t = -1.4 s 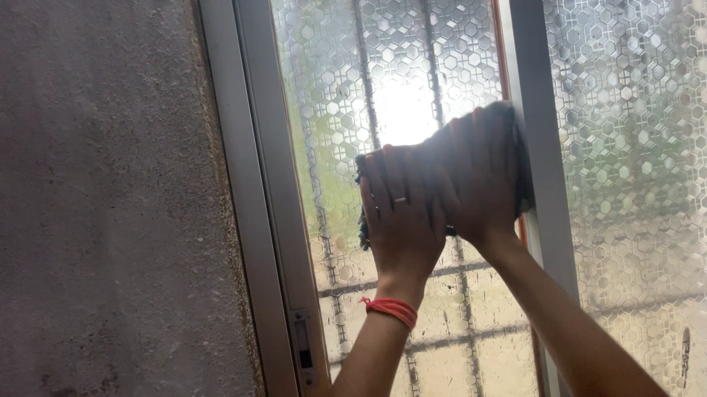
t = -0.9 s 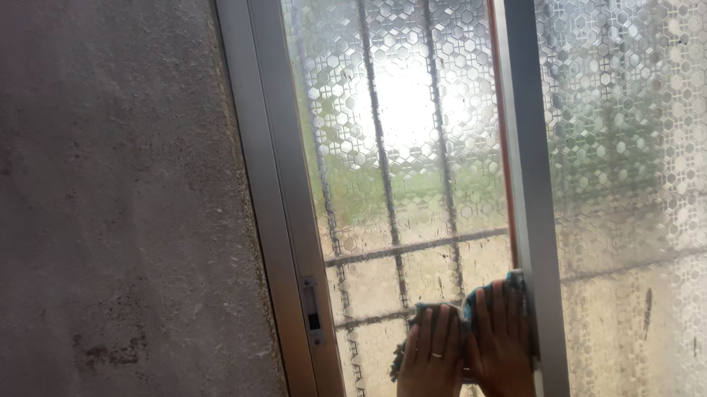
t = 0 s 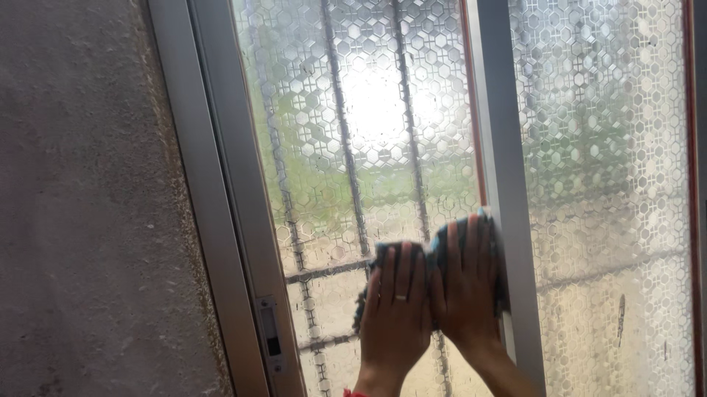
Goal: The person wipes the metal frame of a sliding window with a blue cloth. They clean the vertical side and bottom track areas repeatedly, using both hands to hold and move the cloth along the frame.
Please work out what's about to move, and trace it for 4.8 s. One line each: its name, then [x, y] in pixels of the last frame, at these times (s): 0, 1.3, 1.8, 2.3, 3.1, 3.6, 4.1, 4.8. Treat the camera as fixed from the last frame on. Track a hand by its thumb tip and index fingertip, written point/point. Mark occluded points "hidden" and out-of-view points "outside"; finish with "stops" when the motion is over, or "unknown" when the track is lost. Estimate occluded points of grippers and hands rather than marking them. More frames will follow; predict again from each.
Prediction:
blue cleaning cloth: [433, 276] [320, 167] [325, 194] [313, 145] [352, 392] [334, 248] [331, 114] [433, 236]
left hand: [425, 298]/[415, 256] [300, 200]/[262, 160] [314, 225]/[269, 189] [305, 184]/[267, 143] outside [328, 287]/[294, 258] [313, 138]/[270, 96] [427, 244]/[414, 205]
right hand: [435, 267]/[457, 227] [297, 177]/[290, 124] [296, 197]/[284, 158] [290, 154]/[271, 114] outside/[312, 382] [309, 271]/[284, 229] [317, 117]/[312, 61] [434, 240]/[449, 197]

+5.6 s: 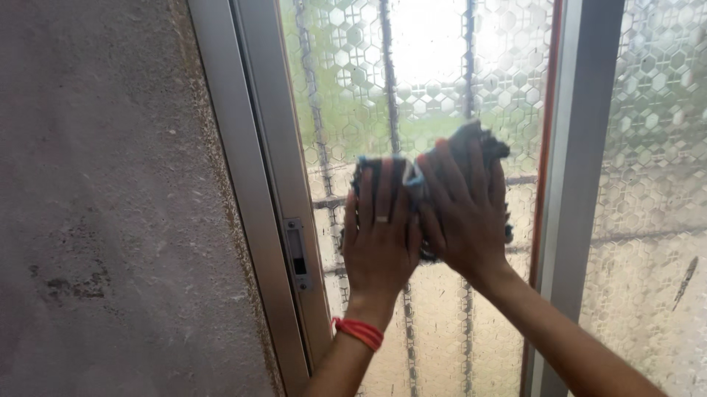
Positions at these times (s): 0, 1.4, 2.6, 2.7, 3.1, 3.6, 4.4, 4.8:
blue cleaning cloth: [425, 196] [386, 380] [383, 387] [382, 348] [381, 381] outside [373, 394] outside
left hand: [416, 211]/[405, 167] [382, 396]/[366, 364] outside/[363, 378] [383, 376]/[358, 342] outside/[363, 377] outside outside outside
right hand: [420, 198]/[425, 152] [386, 395]/[379, 360] outside/[369, 371] [378, 369]/[370, 333] [378, 396]/[372, 367] outside outside/[360, 383] outside/[356, 393]

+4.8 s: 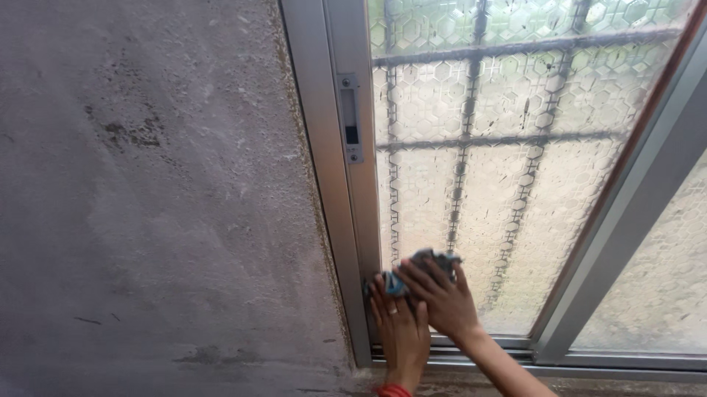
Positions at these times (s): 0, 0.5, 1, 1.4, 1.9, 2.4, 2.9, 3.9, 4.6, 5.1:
blue cleaning cloth: [411, 280] [427, 246] [424, 300] [461, 211] [449, 310] [505, 196] [495, 302] [497, 287] [465, 183] [440, 290]
left hand: [421, 300]/[388, 276] [428, 267]/[407, 239] [435, 318]/[408, 289] [453, 223]/[434, 193] [446, 319]/[439, 295] [489, 213]/[476, 182] [489, 308]/[489, 283] [485, 294]/[476, 271] [454, 200]/[438, 171] [434, 309]/[412, 287]
right hand: [406, 293]/[395, 268] [424, 259]/[426, 229] [430, 314]/[417, 288] [463, 219]/[476, 186] [455, 322]/[453, 297] [505, 207]/[535, 168] [496, 311]/[520, 288] [500, 289]/[524, 266] [477, 185]/[490, 153] [432, 295]/[425, 271]

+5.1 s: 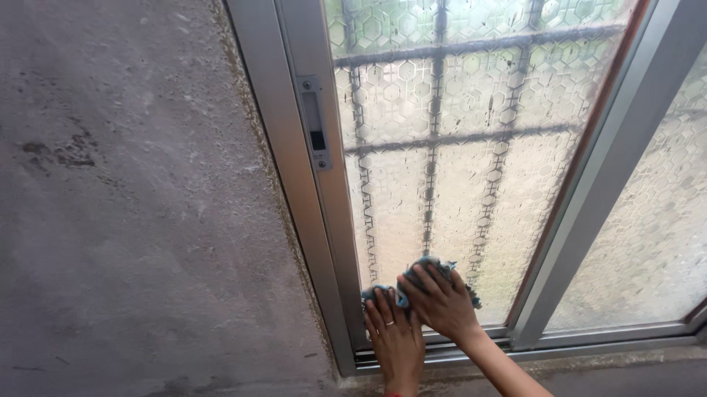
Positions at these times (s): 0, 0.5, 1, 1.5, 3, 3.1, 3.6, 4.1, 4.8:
blue cleaning cloth: [416, 290] [471, 161] [468, 300] [434, 197] [482, 259] [481, 265] [470, 317] [426, 339] [411, 344]
left hand: [412, 309]/[389, 290] [457, 187]/[437, 154] [462, 309]/[452, 285] [424, 220]/[404, 189] [476, 276]/[478, 250] [475, 282]/[478, 257] [450, 329]/[470, 309] [406, 348]/[417, 331] [399, 368]/[403, 345]
right hand: [409, 296]/[401, 273] [477, 163]/[507, 121] [475, 300]/[502, 276] [436, 210]/[465, 174] [487, 260]/[511, 235] [485, 267]/[509, 244] [474, 320]/[494, 298] [430, 341]/[447, 331] [424, 357]/[420, 342]

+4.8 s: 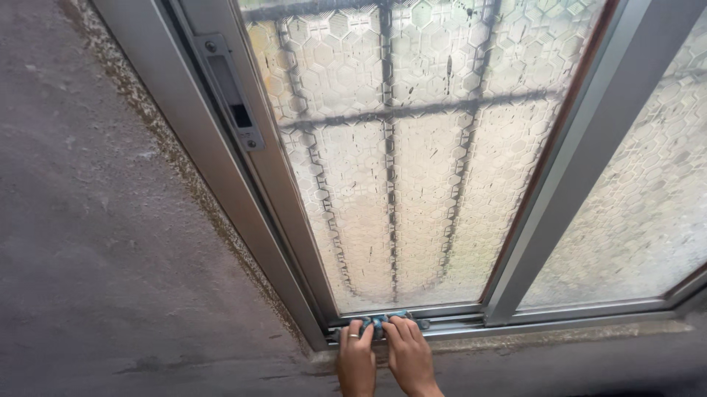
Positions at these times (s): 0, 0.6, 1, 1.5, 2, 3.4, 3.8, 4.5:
blue cleaning cloth: [378, 325] [440, 323] [375, 330] [408, 326] [422, 316] [389, 319] [359, 260] [351, 276]
left hand: [366, 348]/[371, 326] [431, 345]/[440, 324] [368, 342]/[373, 328] [402, 339]/[406, 326] [410, 327]/[415, 309] [377, 334]/[368, 306] [343, 283]/[320, 264] [350, 301]/[330, 281]
right hand: [390, 338]/[386, 324] [456, 328]/[454, 315] [389, 334]/[386, 322] [423, 333]/[419, 316] [433, 315]/[441, 305] [399, 328]/[405, 305] [356, 275]/[368, 246] [349, 294]/[349, 266]

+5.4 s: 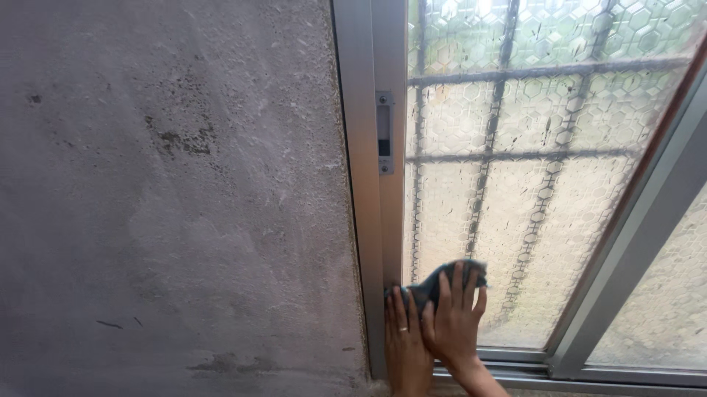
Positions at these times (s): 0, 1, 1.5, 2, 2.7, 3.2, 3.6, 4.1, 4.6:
blue cleaning cloth: [433, 289] [424, 216] [438, 304] [420, 169] [473, 292] [505, 237] [510, 242] [558, 231] [458, 246]
left hand: [426, 320]/[406, 291] [415, 257]/[401, 225] [422, 265]/[408, 231] [425, 273]/[415, 244] [415, 250]/[407, 219] [408, 253]/[407, 223] [405, 251]/[407, 222] [408, 253]/[409, 221] [406, 254]/[403, 227]
right hand: [430, 303]/[444, 274] [389, 188]/[402, 150] [398, 293]/[396, 269] [385, 132]/[397, 85] [446, 274]/[442, 251] [476, 204]/[497, 185] [484, 221]/[495, 187] [556, 200]/[593, 171] [424, 228]/[424, 194]

